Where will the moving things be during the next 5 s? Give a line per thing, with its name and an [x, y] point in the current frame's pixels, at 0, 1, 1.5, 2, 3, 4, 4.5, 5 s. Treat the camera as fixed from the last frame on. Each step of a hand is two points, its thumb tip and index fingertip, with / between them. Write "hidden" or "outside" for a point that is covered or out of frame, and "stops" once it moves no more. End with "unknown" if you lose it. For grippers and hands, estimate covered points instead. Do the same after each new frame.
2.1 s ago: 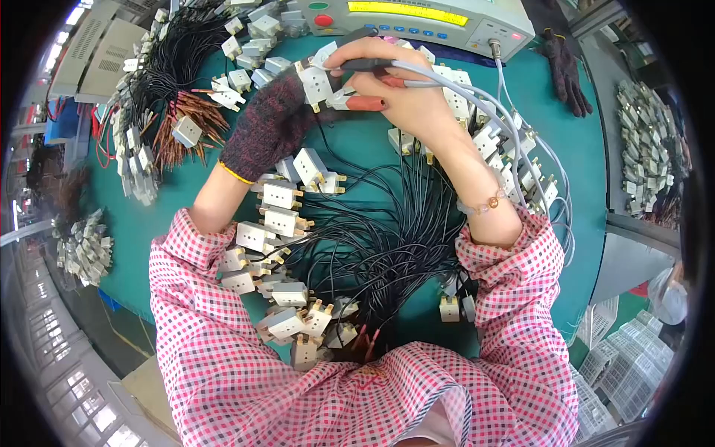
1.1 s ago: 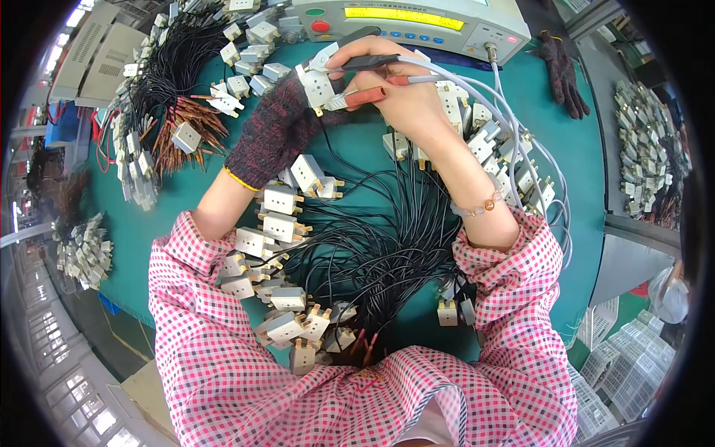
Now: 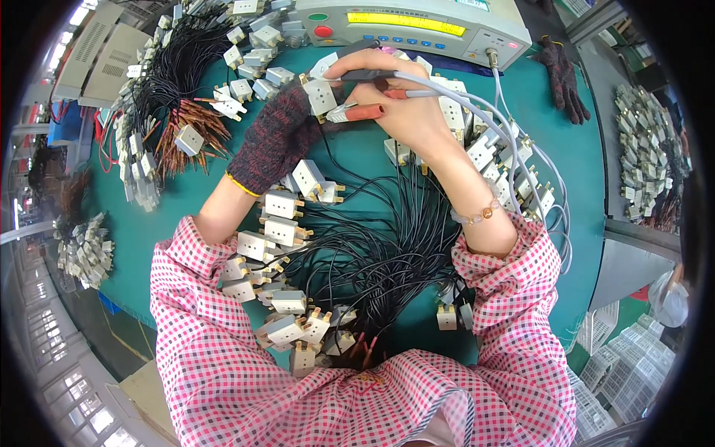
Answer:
red and black test clips with grey leads: [362, 95] [365, 94] [357, 113] [356, 104] [495, 62] [517, 46] [458, 71] [455, 42]
white ceramic connector with black wire: [320, 96] [324, 97] [201, 38] hidden hidden hidden hidden hidden
white ceramic connector with black wire: hidden hidden hidden hidden hidden [463, 79] [438, 69] [409, 59]
left hand: [311, 128]/[312, 95] [316, 118]/[318, 94] [185, 50]/[177, 43] outside [200, 297]/[196, 295] [414, 89]/[435, 56] [423, 102]/[425, 64] [358, 88]/[372, 60]
right hand: [359, 94]/[333, 77] [360, 93]/[332, 75] [360, 111]/[348, 107] [365, 97]/[353, 95] [549, 76]/[529, 54] [511, 33]/[501, 10] [455, 58]/[442, 42] [453, 39]/[448, 21]

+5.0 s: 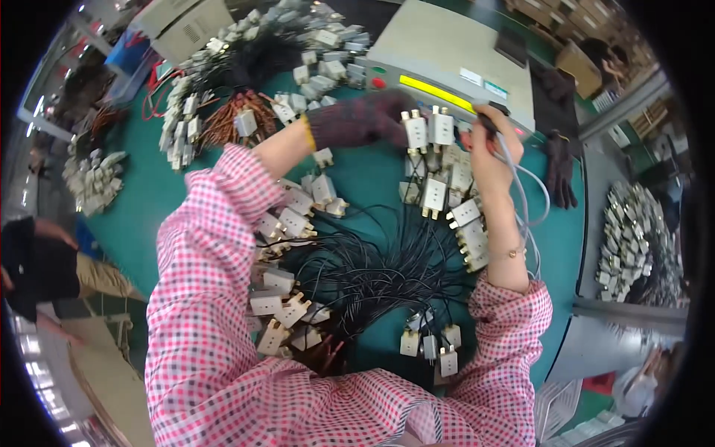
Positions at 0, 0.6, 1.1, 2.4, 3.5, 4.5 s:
red and black test clips with grey leads: [480, 125] [457, 153] [442, 163] [471, 136] [449, 150] [495, 144]
white ceramic connector with black wire: [416, 131] [389, 153] [392, 156] [355, 177] [356, 189] [362, 178]
white ceramic connector with black wire: [442, 129] [419, 133] hidden [399, 124] [393, 127] [354, 139]
left hand: [399, 138]/[416, 121] [382, 145]/[402, 136] [382, 156]/[397, 136] [384, 146]/[404, 139] [382, 165]/[404, 139] [360, 94]/[404, 127]
right hand: [480, 122]/[480, 108] [456, 148]/[439, 134] [440, 161]/[418, 141] [467, 125]/[451, 112] [448, 139]/[428, 125] [483, 136]/[470, 119]

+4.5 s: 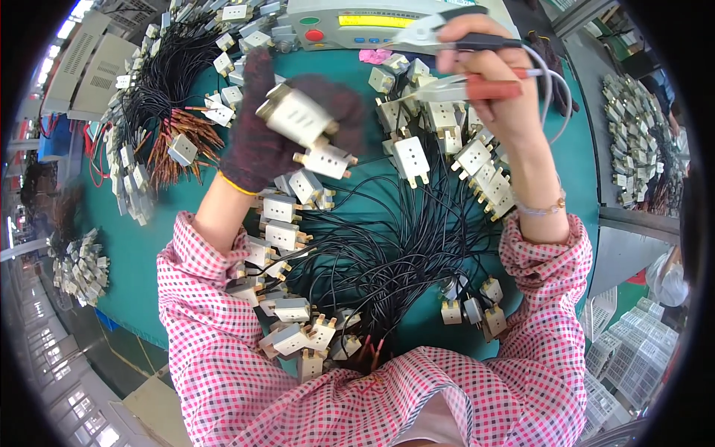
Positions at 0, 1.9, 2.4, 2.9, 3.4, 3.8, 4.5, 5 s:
red and black test clips with grey leads: [480, 65] [503, 102] [478, 87] [463, 95] [417, 133] [389, 143] [390, 100] [383, 99]
white ceramic connector with black wire: [326, 160] [241, 228] [260, 219] stops
white ceramic connector with black wire: [297, 116] hidden [292, 196] stops
white ceramic connector with black wire: [410, 159] [354, 246] [347, 222] stops
white ceramic connector with black wire: [393, 115] [393, 115] [393, 115] [386, 117] [362, 116] [353, 126] [350, 120] [349, 119]
white ceramic connector with black wire: hidden [398, 151] [398, 151] [385, 156] [377, 162] [370, 160] stops
left hand: [280, 61]/[353, 78] [344, 228]/[375, 208] [368, 167]/[388, 145] [358, 159]/[380, 121] [377, 130]/[368, 102] [350, 122]/[349, 115] [335, 125]/[341, 102] [339, 127]/[346, 100]
right hand: [461, 57]/[437, 41] [481, 102]/[461, 84] [470, 83]/[450, 65] [456, 88]/[437, 76] [415, 128]/[393, 126] [386, 139]/[373, 137] [389, 103]/[366, 99] [378, 98]/[362, 99]

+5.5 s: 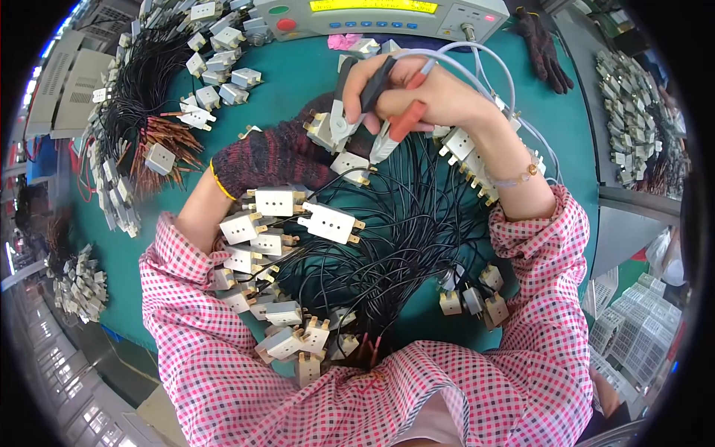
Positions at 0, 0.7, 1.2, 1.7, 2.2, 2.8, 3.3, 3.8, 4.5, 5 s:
red and black test clips with grey leads: [387, 103] [398, 105] [391, 105] [408, 66] [414, 54] [414, 32] [414, 37] [377, 71] [374, 60] [388, 40]
white ceramic connector with black wire: [323, 130] [325, 115] [322, 117] [293, 148] [289, 150] [285, 153] [285, 153] [285, 153] [285, 153] hidden
white ceramic connector with black wire: [351, 168] [362, 151] [361, 152] [347, 168] [323, 170] stops
white ceramic connector with black wire: [362, 65] [362, 65] [362, 65] [362, 65] [362, 65] [362, 65] [286, 66] [318, 85] [318, 78] [267, 133]
left hand: [333, 150]/[346, 128] [340, 164]/[352, 93] [336, 165]/[346, 104] [303, 154]/[326, 109] [316, 181]/[327, 166] [320, 79]/[328, 45] [272, 68]/[298, 44] [303, 91]/[306, 66] [302, 93]/[309, 66] [279, 98]/[286, 73]
right hand: [388, 109]/[361, 115] [393, 113]/[373, 121] [386, 116]/[372, 124] [398, 75]/[374, 79] [405, 57]/[381, 51] [403, 34]/[394, 18] [408, 36]/[391, 24] [376, 66]/[342, 58] [365, 56]/[340, 48] [378, 34]/[354, 23]

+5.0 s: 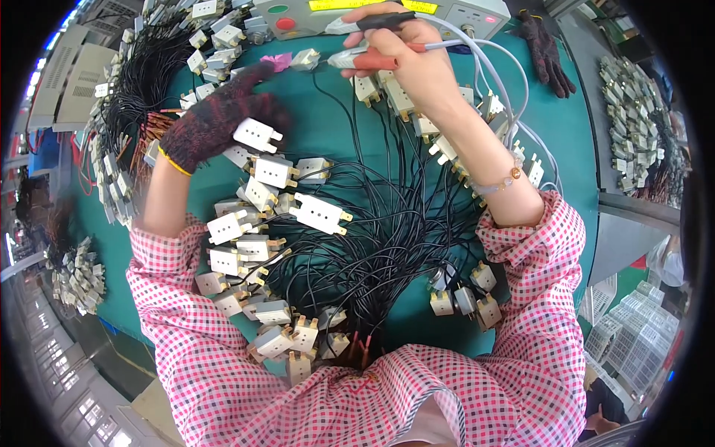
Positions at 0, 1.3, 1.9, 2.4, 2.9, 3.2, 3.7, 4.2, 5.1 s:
red and black test clips with grey leads: [378, 40] [358, 56] [358, 53] [394, 21] [384, 34] [369, 35] [370, 32] [364, 37] [374, 28]
white ceramic connector with black wire: [305, 59] [300, 56] [305, 58] [290, 110] stops
white ceramic connector with black wire: hidden hidden hidden [349, 50] [322, 32] [311, 28] [320, 27] [313, 29] [322, 28]
left hand: [269, 99]/[278, 75] [277, 47]/[304, 52] [283, 52]/[306, 53] [281, 77]/[278, 59] [329, 47]/[333, 45] [285, 31]/[307, 20] [294, 29]/[315, 18] [315, 47]/[320, 25] [303, 25]/[310, 8]
right hand: [367, 34]/[343, 23] [340, 54]/[326, 36] [338, 54]/[327, 32] [381, 15]/[382, 1] [371, 31]/[367, 11] [359, 29]/[350, 14] [357, 22]/[346, 10] [352, 30]/[341, 18] [364, 28]/[355, 6]

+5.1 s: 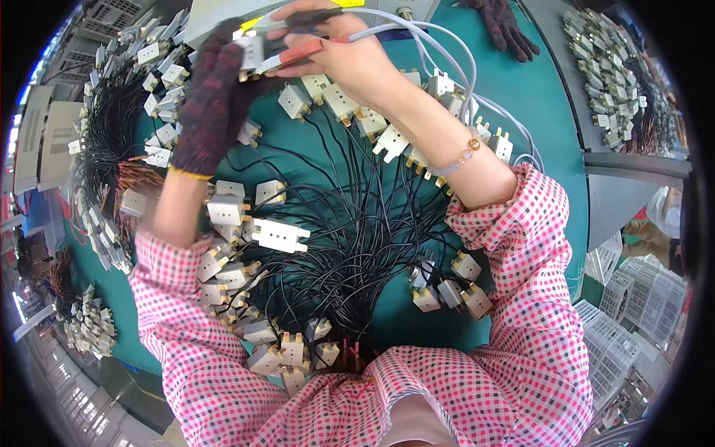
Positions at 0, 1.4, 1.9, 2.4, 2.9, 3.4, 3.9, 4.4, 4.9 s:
red and black test clips with grey leads: [302, 36] [310, 74] [310, 74] [332, 45] [337, 21] [314, 63] [306, 71] [305, 69] [381, 21]
white ceramic connector with black wire: [249, 50] [230, 194] [230, 194] [230, 194] hidden hidden hidden hidden hidden
white ceramic connector with black wire: [294, 101] [254, 104] [258, 103] [231, 133] [231, 155] [232, 172] stops
white ceramic connector with black wire: [341, 102] [341, 102] [341, 102] [341, 102] [341, 102] [240, 95] [248, 97] [258, 90] [248, 123]
left hand: [233, 52]/[239, 31] [246, 119]/[247, 84] [238, 112]/[250, 85] [228, 128]/[240, 109] [303, 117]/[310, 68] [239, 110]/[248, 78] [251, 117]/[252, 83] [249, 124]/[257, 94] [229, 129]/[222, 95]
right hand: [291, 39]/[277, 19] [291, 70]/[272, 68] [291, 72]/[270, 70] [306, 54]/[285, 35] [327, 32]/[308, 2] [292, 62]/[272, 54] [293, 69]/[269, 64] [288, 70]/[267, 64] [366, 28]/outside

